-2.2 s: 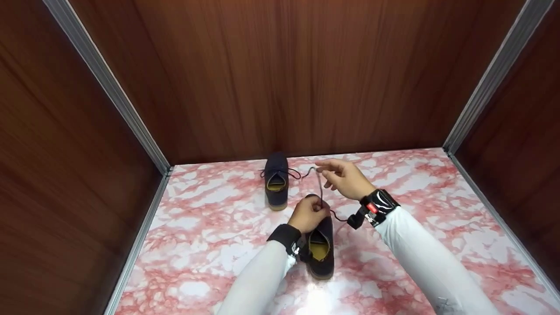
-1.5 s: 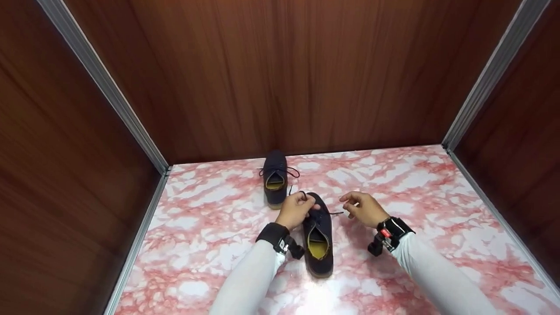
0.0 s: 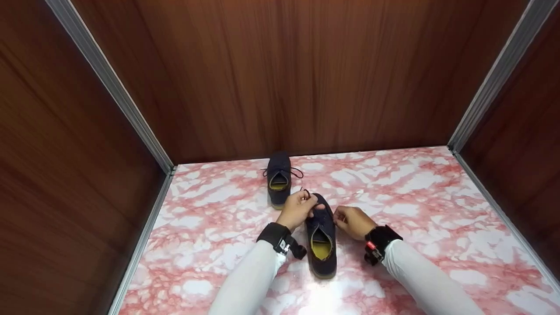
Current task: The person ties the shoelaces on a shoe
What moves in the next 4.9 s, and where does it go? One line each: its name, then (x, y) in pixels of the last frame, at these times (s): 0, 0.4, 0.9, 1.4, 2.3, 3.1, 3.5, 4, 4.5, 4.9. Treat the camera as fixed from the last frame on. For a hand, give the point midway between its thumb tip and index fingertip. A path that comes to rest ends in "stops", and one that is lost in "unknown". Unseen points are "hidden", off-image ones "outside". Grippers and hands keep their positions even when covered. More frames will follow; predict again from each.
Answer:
right hand: (340, 219) (349, 208) (350, 204) (347, 201) (327, 204) (338, 213) (331, 217) (344, 215) (364, 194) (359, 186)

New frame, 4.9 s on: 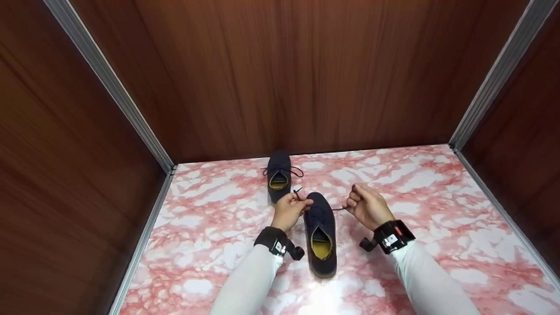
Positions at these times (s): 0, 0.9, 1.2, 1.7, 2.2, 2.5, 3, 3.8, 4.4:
left hand: (312, 197) (311, 187) (312, 183) (302, 190) (292, 202) (290, 210) (292, 216) stops
right hand: (359, 185) (349, 187) (348, 185) (363, 183) (368, 197) (368, 203) stops

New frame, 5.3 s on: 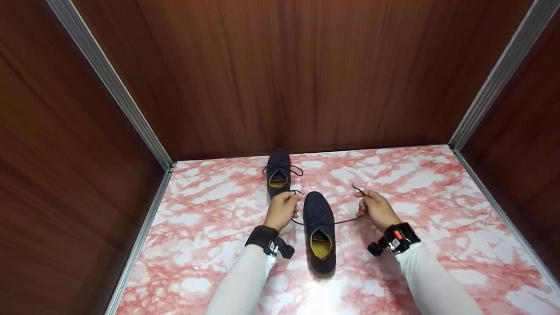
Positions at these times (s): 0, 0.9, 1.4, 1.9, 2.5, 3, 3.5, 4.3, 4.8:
dark shoelace: (319, 222) (320, 221) (318, 220) (312, 218) (306, 219) (305, 220) (305, 216) (308, 215) (310, 215)
left hand: (304, 195) (312, 205) (312, 218) (306, 210) (300, 209) (303, 209) (293, 210) (293, 214) (295, 223)
right hand: (363, 194) (361, 182) (312, 171) (337, 186) (316, 219) (314, 232) (318, 221) (325, 214) (327, 210)

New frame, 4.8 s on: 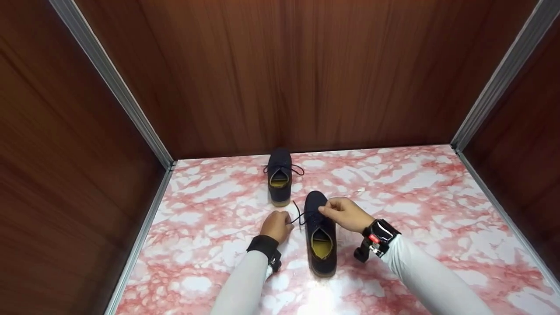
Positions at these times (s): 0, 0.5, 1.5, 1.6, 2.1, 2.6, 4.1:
dark shoelace: (311, 214) (313, 215) (318, 218) (319, 217) stops
left hand: (295, 223) (293, 216) (311, 213) (312, 214) (320, 217) (317, 218) (325, 212)
right hand: (329, 210) (330, 204) (333, 201) (333, 201) (334, 202) (333, 202) (327, 196)

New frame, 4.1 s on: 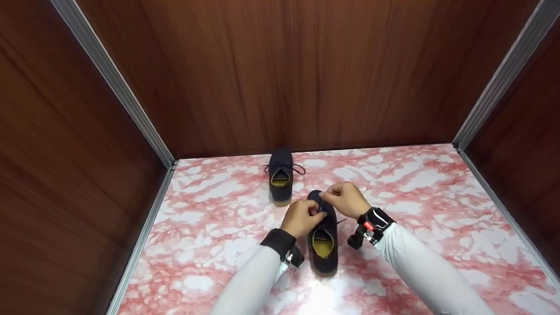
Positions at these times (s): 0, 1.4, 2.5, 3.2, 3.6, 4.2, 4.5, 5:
right hand: (328, 195) (322, 229) (338, 220) (336, 218) (336, 218) (331, 215) (324, 212) (330, 215)

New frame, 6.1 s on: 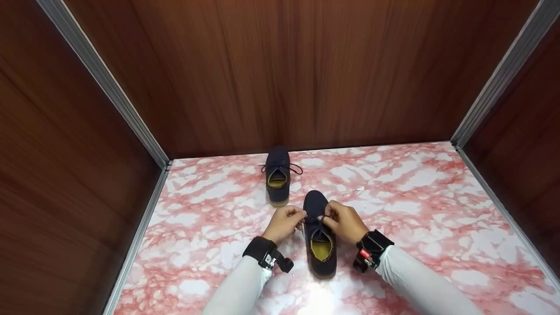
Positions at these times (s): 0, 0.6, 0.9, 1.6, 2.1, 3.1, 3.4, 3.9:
left hand: (310, 212) (316, 212) (320, 215) (317, 213) (319, 213) (306, 210) (296, 212) (299, 210)
right hand: (328, 215) (332, 218) (330, 219) (334, 220) (336, 222) (348, 206) (357, 207) (351, 214)

